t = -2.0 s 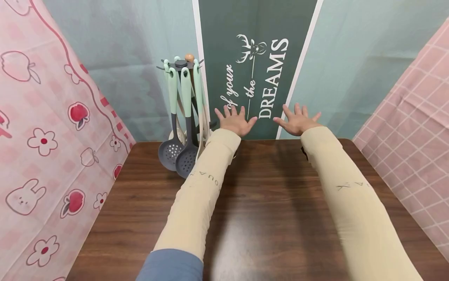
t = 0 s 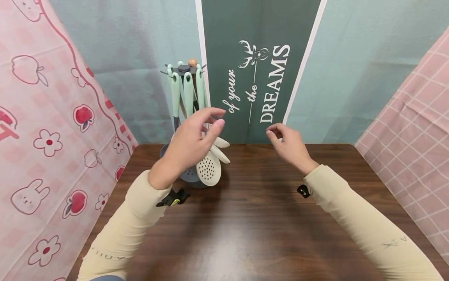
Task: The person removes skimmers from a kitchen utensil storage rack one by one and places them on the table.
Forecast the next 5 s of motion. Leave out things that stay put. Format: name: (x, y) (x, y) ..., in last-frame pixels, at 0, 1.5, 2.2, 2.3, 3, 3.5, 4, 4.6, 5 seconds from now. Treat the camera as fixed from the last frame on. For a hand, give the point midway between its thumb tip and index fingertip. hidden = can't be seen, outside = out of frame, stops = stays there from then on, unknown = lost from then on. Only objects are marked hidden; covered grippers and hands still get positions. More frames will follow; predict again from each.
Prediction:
cream skimmer with mint handle: (206, 158) (206, 158) (206, 158) (206, 158) (201, 133) (202, 132) (203, 133) stops
left hand: (229, 117) (170, 63) stops
right hand: (272, 132) (219, 137) (206, 138) (205, 139) (203, 147) (204, 147) (205, 147) stops

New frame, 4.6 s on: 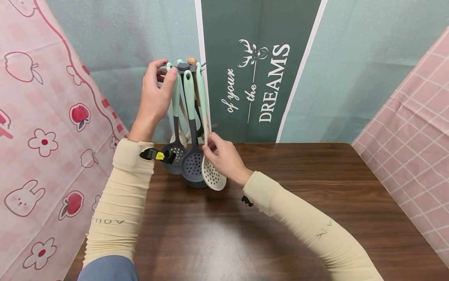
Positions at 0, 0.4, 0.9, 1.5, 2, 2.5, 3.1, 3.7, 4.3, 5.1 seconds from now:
cream skimmer with mint handle: (206, 133) (207, 134) (210, 135) (223, 131) (224, 129) (224, 128) (225, 125) (232, 123) (255, 118) (288, 120)
right hand: (207, 147) (208, 148) (214, 151) (228, 145) (229, 141) (229, 138) (230, 136) (237, 134) (258, 129) (291, 132)

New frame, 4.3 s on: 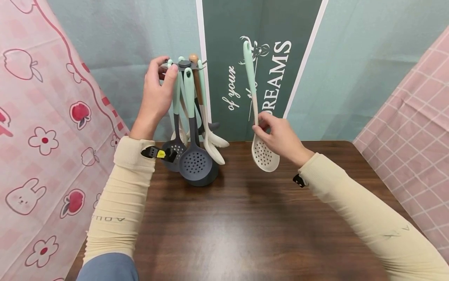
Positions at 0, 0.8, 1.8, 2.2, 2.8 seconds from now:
cream skimmer with mint handle: (256, 116) (290, 118) (326, 130) (337, 137) (351, 150)
right hand: (260, 127) (293, 130) (332, 141) (344, 147) (360, 160)

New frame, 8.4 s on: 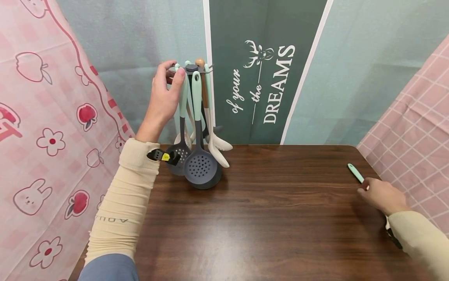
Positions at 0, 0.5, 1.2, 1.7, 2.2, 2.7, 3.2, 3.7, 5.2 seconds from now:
large gray skimmer with mint handle: (198, 135) (198, 135) (198, 135) (198, 135) (198, 135) (203, 131) (204, 131) (205, 131) (209, 131)
right hand: (371, 191) (347, 177) (302, 151) (262, 137) (222, 127) (205, 133) (206, 136) (208, 137) (213, 137)

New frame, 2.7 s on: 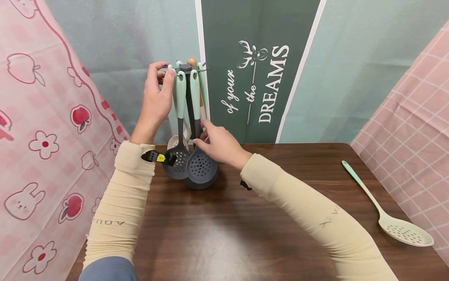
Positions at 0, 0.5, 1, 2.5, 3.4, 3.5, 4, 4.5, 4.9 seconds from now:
large gray skimmer with mint handle: (197, 133) (198, 132) (200, 132) (203, 132) (203, 132) (204, 132) (205, 132) (206, 131) (210, 131)
right hand: (200, 134) (200, 137) (202, 138) (207, 138) (208, 137) (208, 137) (209, 137) (210, 136) (214, 137)

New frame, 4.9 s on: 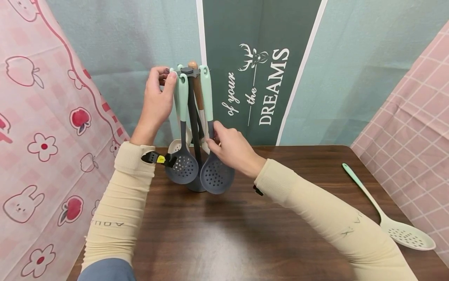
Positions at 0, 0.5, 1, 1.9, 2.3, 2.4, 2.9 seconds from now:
large gray skimmer with mint handle: (211, 133) (220, 134) (238, 135) (269, 138) (286, 143) (291, 144) (310, 152)
right hand: (215, 139) (224, 141) (242, 142) (272, 145) (290, 148) (295, 150) (314, 155)

